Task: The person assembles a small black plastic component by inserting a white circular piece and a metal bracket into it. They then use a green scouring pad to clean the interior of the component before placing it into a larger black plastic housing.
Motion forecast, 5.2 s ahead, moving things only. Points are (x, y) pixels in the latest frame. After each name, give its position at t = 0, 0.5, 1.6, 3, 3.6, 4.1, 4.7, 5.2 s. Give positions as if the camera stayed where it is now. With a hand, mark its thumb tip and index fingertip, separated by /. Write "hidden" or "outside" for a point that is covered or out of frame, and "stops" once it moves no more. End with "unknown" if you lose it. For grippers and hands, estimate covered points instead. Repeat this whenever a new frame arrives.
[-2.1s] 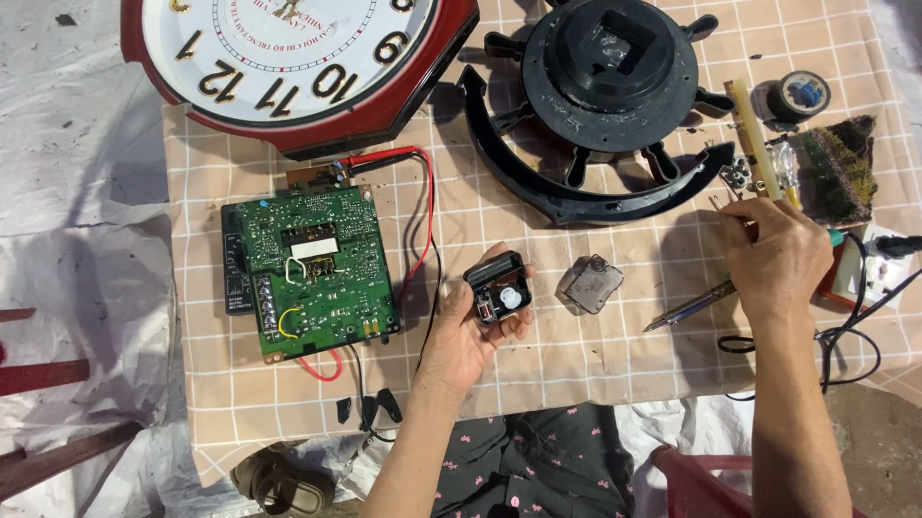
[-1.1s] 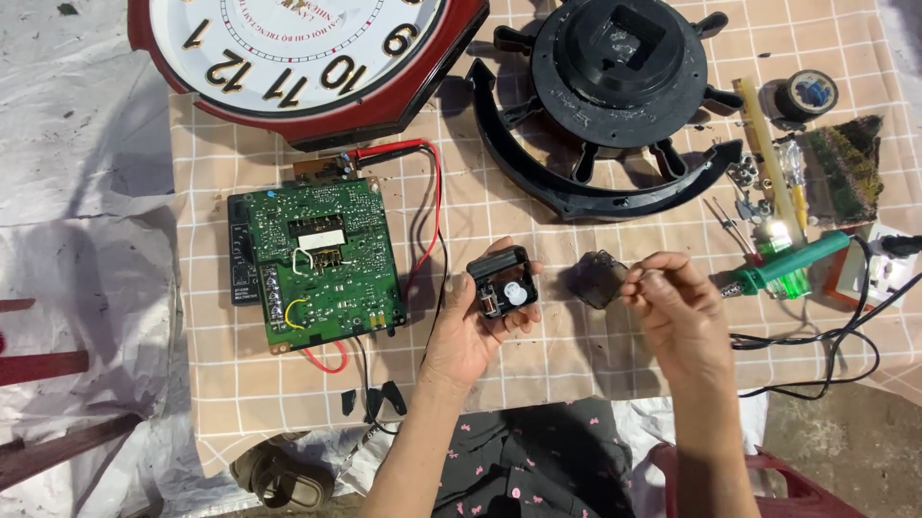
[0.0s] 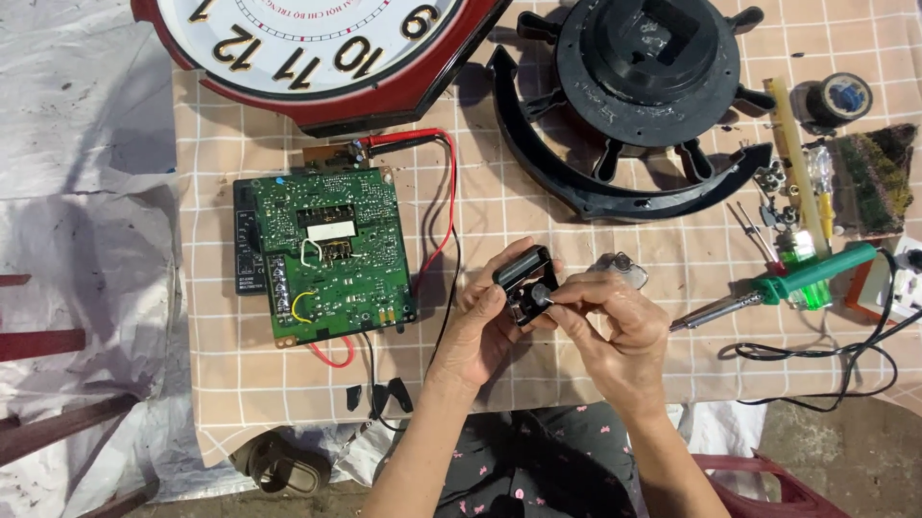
smoky translucent plastic cover: (619, 269) (619, 269) (619, 269) (619, 269) (619, 288) (670, 317) (638, 309) (648, 300)
tiny dark pin: (547, 299) (526, 293) (536, 291) hidden hidden (710, 232) stops
left hand: (497, 286)/(529, 240) (503, 284)/(530, 240) (522, 287)/(543, 239) (501, 288)/(531, 244) (483, 286)/(526, 242) (482, 284)/(522, 243) (513, 309)/(539, 253) (504, 307)/(539, 252)
right hand: (547, 304)/(556, 298) (528, 300)/(533, 291) (544, 295)/(546, 282) (740, 228)/(762, 221) (592, 311)/(629, 266) (717, 326)/(657, 301) (649, 343)/(648, 303) (662, 327)/(663, 300)

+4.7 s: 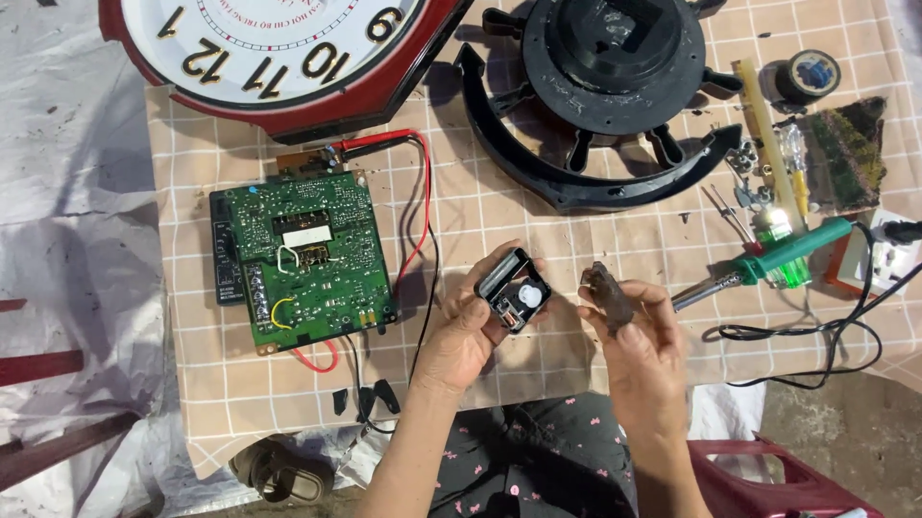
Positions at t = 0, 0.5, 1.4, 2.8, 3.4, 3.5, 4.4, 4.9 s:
small black clock movement: (513, 289) (510, 288) (516, 288) (520, 293) (522, 280) (524, 281) (531, 280) (537, 295)
smoky translucent plastic cover: (606, 296) (619, 288) (610, 300) (532, 295) (534, 283) (536, 284) (536, 286) (539, 301)
left hand: (486, 305)/(514, 248) (477, 303)/(513, 247) (488, 311)/(515, 240) (513, 329)/(519, 260) (523, 300)/(506, 247) (528, 306)/(505, 251) (483, 274)/(533, 242) (480, 279)/(543, 249)
right hand: (624, 330)/(624, 292) (638, 314)/(640, 288) (619, 326)/(634, 305) (526, 333)/(541, 294) (518, 304)/(539, 277) (521, 303)/(539, 287) (611, 300)/(608, 259) (556, 340)/(568, 267)

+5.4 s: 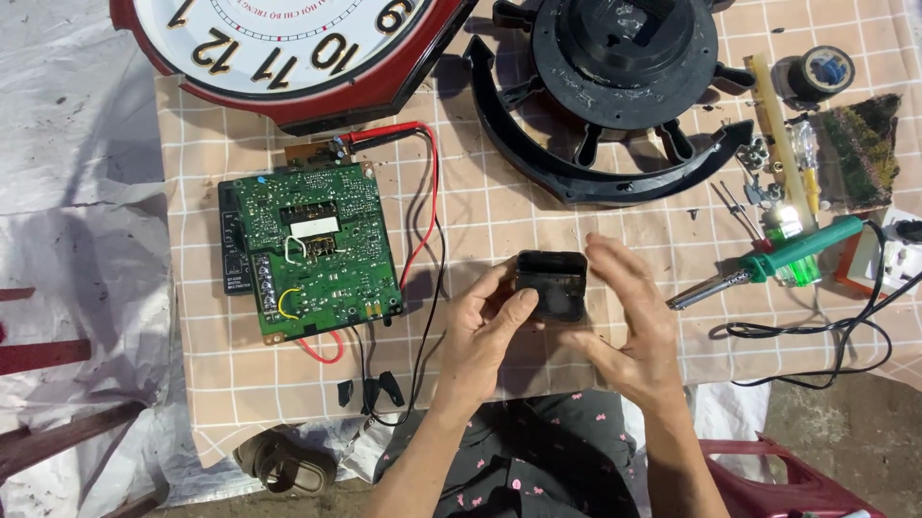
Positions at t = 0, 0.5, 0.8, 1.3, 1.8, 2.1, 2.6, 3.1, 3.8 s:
small black clock movement: (550, 285) (560, 299) (566, 306) (546, 299) (546, 298) (547, 295) (553, 300) (560, 306) (565, 314)
smoky translucent plastic cover: (552, 295) (562, 311) (566, 317) (549, 310) (546, 307) (550, 305) (557, 310) (565, 315) (572, 322)
left hand: (534, 291)/(526, 256) (560, 308)/(546, 292) (549, 316)/(547, 294) (518, 300)/(510, 291) (512, 286)/(514, 307) (522, 299)/(513, 305) (537, 313)/(525, 299) (549, 315)/(553, 304) (572, 327)/(572, 320)
right hand: (558, 329)/(588, 246) (589, 307)/(582, 309) (593, 313)/(595, 323) (539, 340)/(552, 298) (531, 342)/(558, 321) (563, 330)/(566, 288) (578, 326)/(574, 311) (588, 325)/(582, 313) (595, 328)/(582, 326)

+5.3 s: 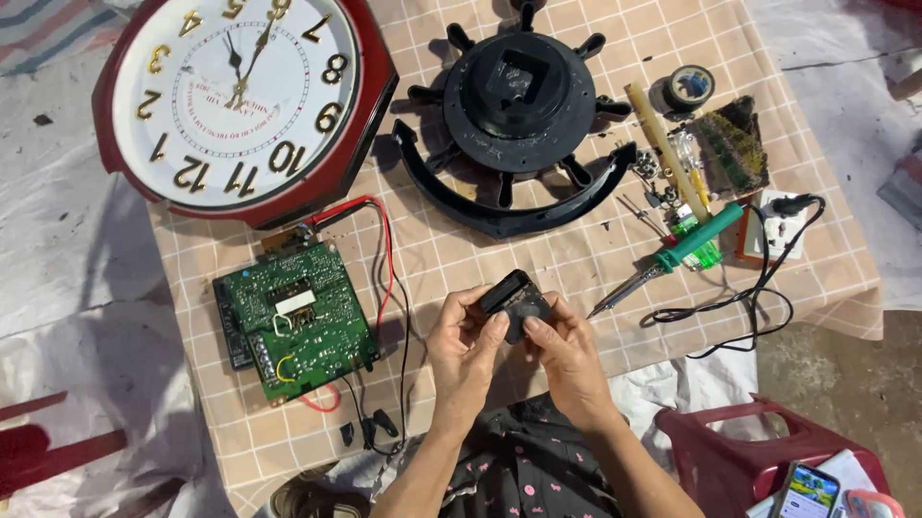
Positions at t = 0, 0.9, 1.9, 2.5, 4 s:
small black clock movement: (514, 305) (496, 302) (475, 302) (456, 299) (468, 308)
smoky translucent plastic cover: (521, 312) (503, 304) (484, 301) (465, 295) (477, 313)
left hand: (505, 314)/(493, 290) (493, 337)/(460, 303) (476, 321)/(437, 274) (469, 325)/(423, 285) (451, 329)/(446, 350)
right hand: (526, 321)/(536, 310) (501, 323)/(487, 286) (518, 294)/(496, 301) (486, 324)/(501, 289) (552, 316)/(543, 285)

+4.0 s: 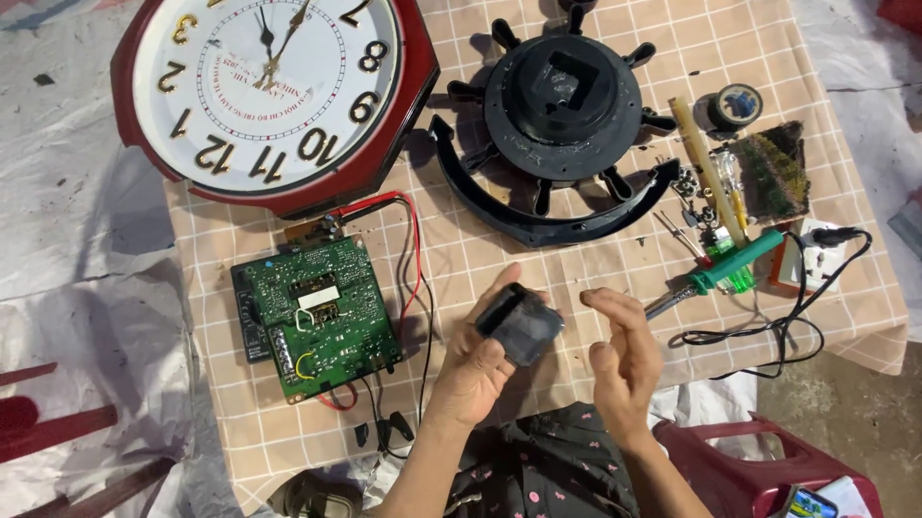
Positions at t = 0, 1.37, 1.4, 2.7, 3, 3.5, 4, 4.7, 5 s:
small black clock movement: (519, 324) (501, 303) (503, 303) (531, 336) (537, 342) (538, 347) (526, 344) (561, 339) (597, 319)
smoky translucent plastic cover: (527, 329) (498, 295) (500, 294) (540, 336) (547, 342) (550, 347) (536, 344) (574, 342) (609, 324)
left hand: (500, 344)/(491, 365) (462, 312)/(497, 283) (464, 313)/(498, 283) (535, 380)/(522, 316) (549, 381)/(534, 322) (556, 390)/(532, 320) (547, 384)/(513, 300) (556, 411)/(523, 296) (506, 293)/(506, 264)
right hand: (600, 337)/(590, 303) (516, 330)/(539, 316) (516, 329)/(538, 315) (544, 331)/(559, 354) (535, 347)/(551, 340) (539, 347)/(542, 338) (576, 400)/(577, 307) (569, 380)/(578, 322) (601, 360)/(614, 301)

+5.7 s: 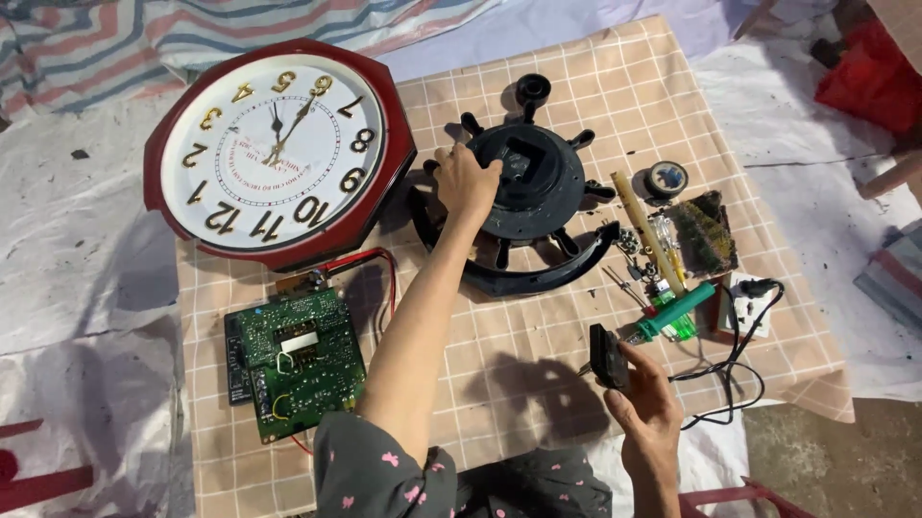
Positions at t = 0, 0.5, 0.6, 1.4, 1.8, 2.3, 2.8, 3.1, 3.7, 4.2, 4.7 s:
small black clock movement: (608, 355) (605, 355) (597, 354) (600, 355) (601, 352) (574, 321) (543, 331) (543, 332) (539, 336) (533, 339) (528, 334)
smoky translucent plastic cover: (617, 358) (614, 358) (606, 357) (609, 358) (609, 355) (582, 324) (553, 334) (553, 335) (547, 338) (539, 344) (535, 338)
round black housing with square opening: (521, 165) (535, 173) (533, 172) (523, 171) (520, 192) (517, 287) (523, 319) stops
left hand: (497, 162)/(467, 154) (486, 160)/(472, 166) (492, 149)/(473, 157) (498, 161)/(482, 148) (499, 182)/(481, 155) (482, 285)/(479, 274) (483, 321)/(479, 311) (486, 326)/(485, 312) (481, 331)/(482, 316) (474, 318)/(474, 312) (487, 337)/(456, 311)
right hand: (608, 393)/(623, 346) (608, 388)/(620, 343) (600, 389)/(611, 343) (602, 388)/(614, 347) (602, 385)/(615, 344) (565, 348)/(592, 318) (542, 359)/(568, 335) (540, 363)/(562, 339) (542, 374)/(552, 338) (575, 348)/(592, 290) (569, 333)/(600, 292)

